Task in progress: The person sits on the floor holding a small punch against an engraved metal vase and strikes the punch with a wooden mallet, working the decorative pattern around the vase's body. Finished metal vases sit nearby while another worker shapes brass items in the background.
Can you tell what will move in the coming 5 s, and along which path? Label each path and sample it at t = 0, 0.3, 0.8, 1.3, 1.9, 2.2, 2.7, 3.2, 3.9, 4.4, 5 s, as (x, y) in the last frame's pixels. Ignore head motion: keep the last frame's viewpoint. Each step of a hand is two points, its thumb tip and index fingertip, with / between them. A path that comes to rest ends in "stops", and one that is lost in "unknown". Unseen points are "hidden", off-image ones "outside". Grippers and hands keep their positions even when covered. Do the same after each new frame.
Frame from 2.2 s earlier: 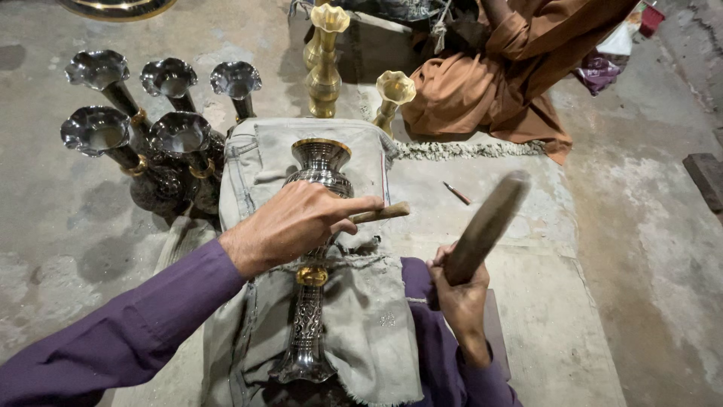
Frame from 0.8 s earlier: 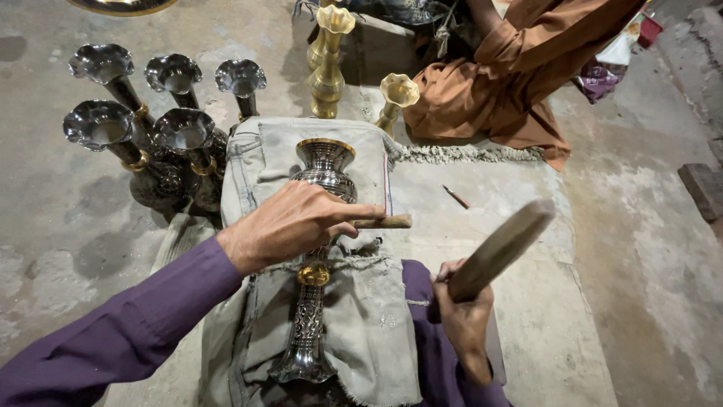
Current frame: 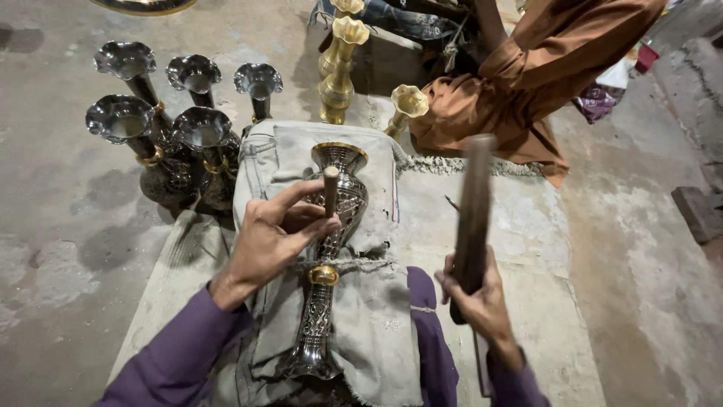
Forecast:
flat wooden mallet stick: (472, 232) (419, 206) (436, 174) (432, 164) (416, 119) (429, 150) (429, 137) (429, 134) (440, 156) (392, 91) (416, 132)
right hand: (442, 276)/(457, 256) (444, 248)/(442, 198) (453, 177)/(420, 144) (464, 175)/(417, 137) (468, 166)/(437, 94) (461, 174)/(433, 150) (456, 172)/(434, 129) (461, 170)/(436, 125) (469, 171)/(428, 130) (443, 137)/(405, 66) (447, 173)/(427, 106)

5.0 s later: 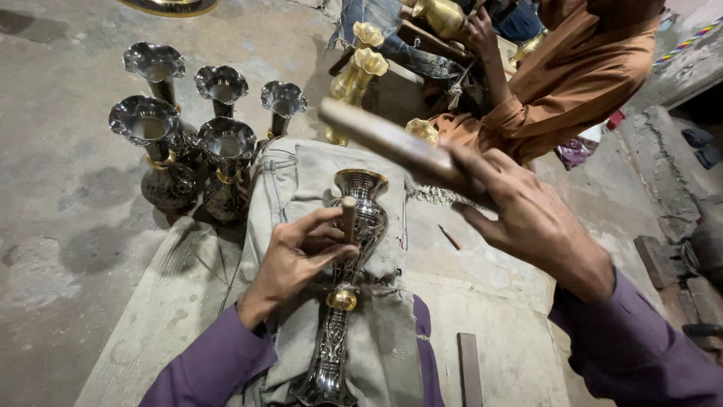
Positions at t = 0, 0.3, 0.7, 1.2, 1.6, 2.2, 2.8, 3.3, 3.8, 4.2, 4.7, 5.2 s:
flat wooden mallet stick: (435, 165) (441, 212) (449, 189) (454, 164) (458, 194) (473, 153) (467, 206) (458, 206) (458, 179) (478, 180) (474, 184) (458, 226)
small engraving punch: (349, 224) (354, 224) (353, 223) (355, 224) (356, 223) (358, 226) (358, 226) (362, 218) (361, 218) (368, 219) (342, 215) (352, 229)
left hand: (346, 252)/(349, 212) (348, 253)/(353, 209) (346, 251)/(354, 210) (350, 257)/(355, 213) (348, 254)/(358, 212) (349, 254)/(359, 214) (349, 252)/(359, 214) (355, 249)/(360, 207) (354, 243)/(363, 208) (354, 247)/(366, 210) (345, 238)/(347, 205) (346, 258)/(354, 216)
right hand: (461, 207)/(448, 143) (472, 234)/(440, 188) (492, 213)/(459, 159) (491, 207)/(471, 138) (493, 213)/(465, 163) (496, 213)/(489, 155) (507, 223)/(481, 182) (489, 236)/(461, 182) (495, 190)/(472, 152) (485, 220)/(467, 161) (494, 222)/(492, 179) (479, 254)/(456, 197)

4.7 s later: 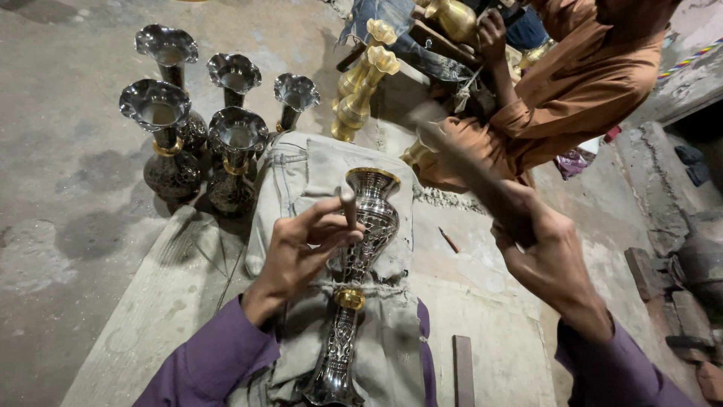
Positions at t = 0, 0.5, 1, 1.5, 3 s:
flat wooden mallet stick: (483, 189) (464, 230) (480, 171) (489, 205) (488, 203)
small engraving punch: (350, 213) (359, 227) stops
left hand: (351, 236)/(356, 203) (351, 256)/(362, 215) (352, 252)/(358, 214) (351, 255)/(358, 209) (352, 253)/(363, 216)
right hand: (501, 227)/(501, 184) (484, 259)/(464, 201) (508, 222)/(499, 151) (507, 229)/(475, 185) (517, 233)/(505, 176)

